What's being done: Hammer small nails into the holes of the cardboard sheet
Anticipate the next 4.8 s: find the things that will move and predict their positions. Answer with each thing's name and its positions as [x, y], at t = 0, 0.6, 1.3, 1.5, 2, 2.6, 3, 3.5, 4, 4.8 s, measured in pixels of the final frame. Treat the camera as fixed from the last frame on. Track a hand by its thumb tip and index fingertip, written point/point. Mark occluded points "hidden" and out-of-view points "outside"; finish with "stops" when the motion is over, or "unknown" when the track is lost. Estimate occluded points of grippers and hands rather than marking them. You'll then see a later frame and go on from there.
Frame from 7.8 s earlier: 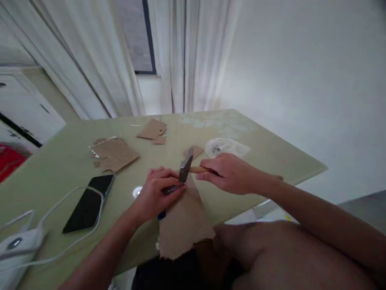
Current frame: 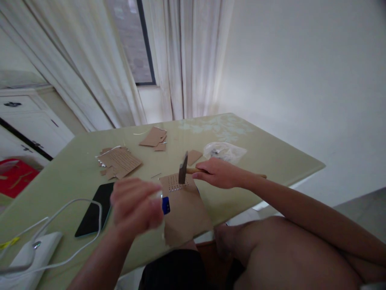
wooden-handled hammer: [212, 172] [213, 167] [223, 166] [223, 167] [221, 168] [221, 168] [219, 168] [222, 170] [220, 169] [222, 164]
small metal nail: [156, 175] [155, 176] [184, 162] [188, 166] [188, 179] [189, 179] [190, 179] [188, 182] stops
right hand: [192, 175]/[203, 180] [197, 165]/[207, 172] [205, 165]/[215, 173] [207, 165]/[217, 175] [207, 167]/[218, 176] [206, 168]/[217, 176] [205, 168]/[216, 176] [200, 171]/[216, 176] [199, 172]/[214, 177] [200, 166]/[216, 172]

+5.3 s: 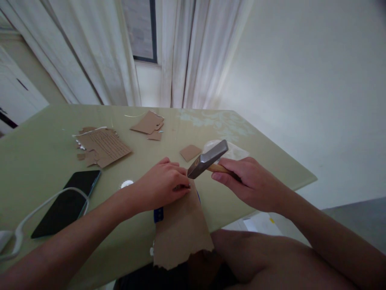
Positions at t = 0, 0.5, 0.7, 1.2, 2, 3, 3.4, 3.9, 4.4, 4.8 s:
wooden-handled hammer: [238, 175] [239, 180] [239, 177] [238, 178] [238, 177] [234, 183] [233, 184] [231, 183] [224, 186] [221, 185]
left hand: [186, 190]/[182, 194] [185, 189]/[184, 194] [185, 189]/[183, 194] [186, 189]/[184, 193] [186, 189]/[187, 195] [185, 191]/[185, 192] [189, 200]/[186, 186] [191, 201]/[186, 181] [191, 200]/[184, 180] [192, 201]/[186, 176]
right hand: [209, 174]/[224, 182] [210, 180]/[225, 185] [209, 177]/[224, 182] [210, 178]/[224, 184] [210, 178]/[224, 184] [208, 182]/[222, 187] [206, 183]/[220, 188] [202, 184]/[215, 187] [197, 186]/[208, 187] [193, 186]/[203, 187]

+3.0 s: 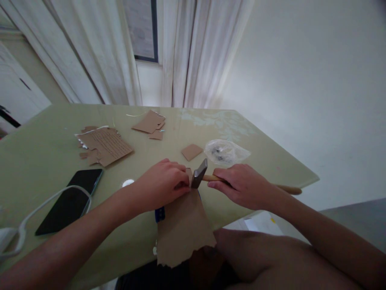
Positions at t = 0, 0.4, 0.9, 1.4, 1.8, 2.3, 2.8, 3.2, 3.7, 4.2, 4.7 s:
wooden-handled hammer: [235, 182] [233, 183] [231, 181] [224, 185] [221, 183] [235, 162] [216, 163] [212, 162] [212, 165] stops
cardboard sheet with rows of holes and nails: [183, 217] [184, 218] [184, 218] [186, 217] [186, 216] [185, 214] [185, 213] [187, 214] [184, 210] [183, 202] [178, 203]
left hand: [186, 190]/[186, 191] [189, 199]/[187, 185] [191, 200]/[187, 180] [192, 199]/[185, 178] [192, 200]/[187, 175] [183, 161]/[178, 157] [170, 166]/[176, 173] [175, 184]/[179, 185] [177, 188]/[176, 183] [174, 182]/[176, 174] [173, 176]/[172, 173]
right hand: [209, 181]/[223, 186] [206, 182]/[220, 187] [203, 183]/[216, 186] [197, 185]/[209, 186] [193, 185]/[204, 186] [209, 153]/[217, 163] [203, 154]/[203, 153] [200, 156]/[201, 154] [210, 168]/[207, 157] [215, 200]/[204, 187] [207, 201]/[198, 185]

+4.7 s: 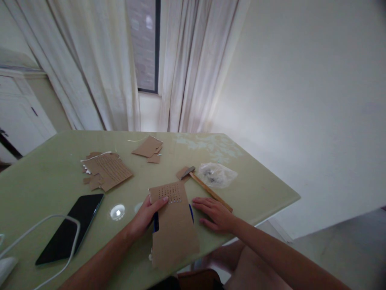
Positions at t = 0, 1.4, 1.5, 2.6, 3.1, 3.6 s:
left hand: [169, 197]/[168, 195] [162, 188]/[169, 193] stops

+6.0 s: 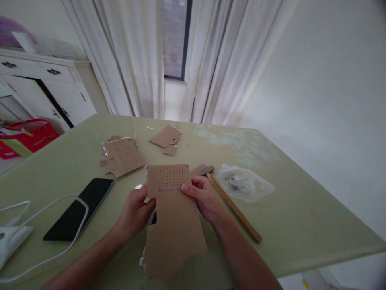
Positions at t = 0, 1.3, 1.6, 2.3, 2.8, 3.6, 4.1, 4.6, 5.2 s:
cardboard sheet with rows of holes and nails: [173, 216] [182, 215] [178, 219] [177, 209] [172, 211] [171, 212] [174, 207] stops
left hand: [163, 201]/[161, 198] [160, 198]/[160, 207] [158, 201]/[157, 213] [163, 192]/[165, 186] [161, 200]/[160, 201] [151, 195]/[155, 198] [161, 193]/[162, 193] [156, 191]/[161, 190] [154, 195]/[161, 194]
right hand: [182, 187]/[176, 184] [176, 195]/[174, 187] [171, 200]/[173, 192] [178, 188]/[183, 197] [174, 190]/[184, 201] [175, 190]/[180, 203] [178, 187]/[182, 199] [176, 187]/[179, 199] [178, 186]/[178, 195]

